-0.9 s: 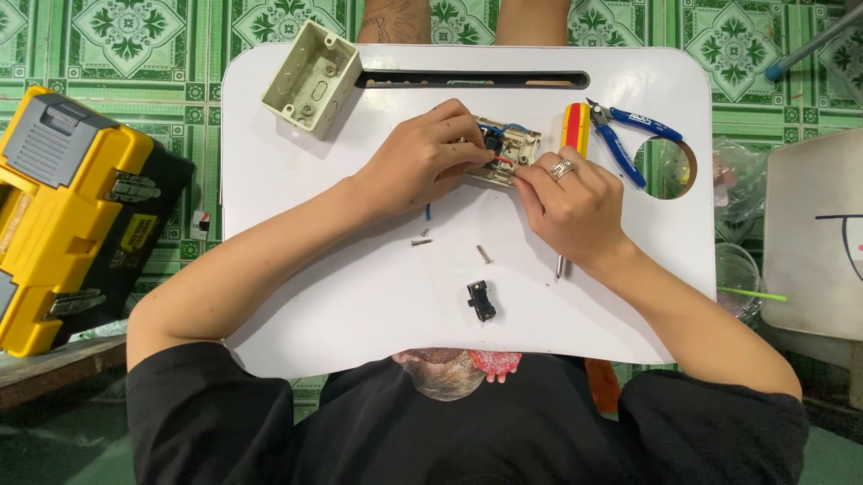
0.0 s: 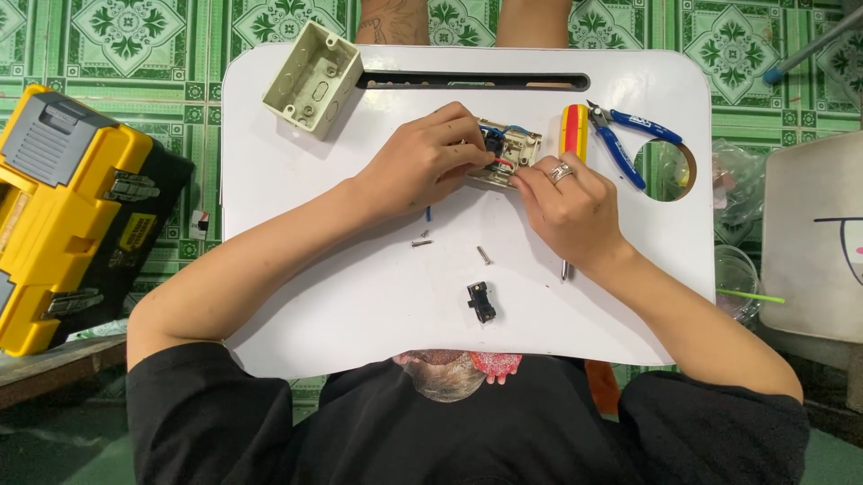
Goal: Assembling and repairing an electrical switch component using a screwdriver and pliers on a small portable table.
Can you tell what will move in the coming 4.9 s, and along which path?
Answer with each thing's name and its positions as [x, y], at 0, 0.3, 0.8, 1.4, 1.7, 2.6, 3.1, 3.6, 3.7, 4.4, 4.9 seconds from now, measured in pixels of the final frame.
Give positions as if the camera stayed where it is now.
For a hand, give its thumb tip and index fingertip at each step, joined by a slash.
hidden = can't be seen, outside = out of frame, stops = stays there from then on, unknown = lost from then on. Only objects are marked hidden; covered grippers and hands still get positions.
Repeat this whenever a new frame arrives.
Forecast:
small green screwdriver: [512, 175] [511, 175] [518, 186] [528, 190] [530, 192] [516, 185] [512, 185] [511, 184] [517, 193] [511, 188] [516, 195]
right hand: [519, 170]/[524, 173] [519, 171]/[523, 175] [521, 186]/[516, 177] [523, 189]/[515, 177] [525, 188]/[519, 183] [516, 183]/[515, 173] [515, 182]/[519, 178] [512, 186]/[520, 180] [509, 190]/[516, 180] [511, 192]/[514, 176] [516, 193]/[518, 186]

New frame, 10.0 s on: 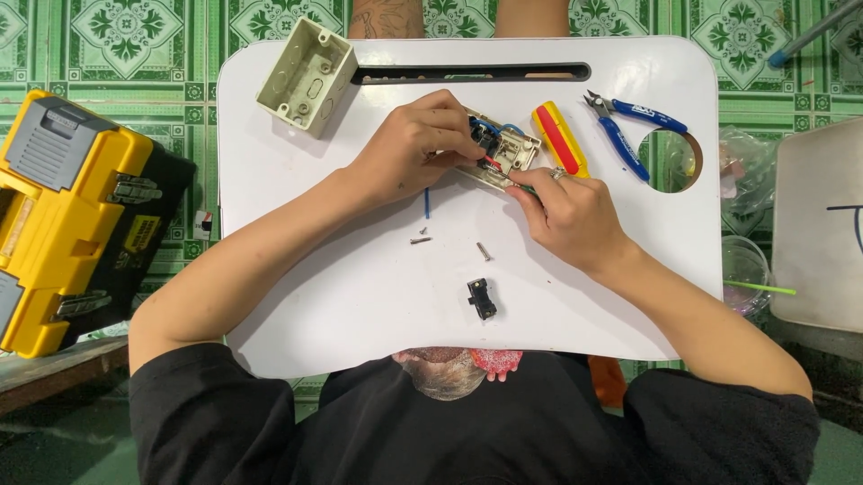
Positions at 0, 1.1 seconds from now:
small green screwdriver: [525, 187] [508, 183]

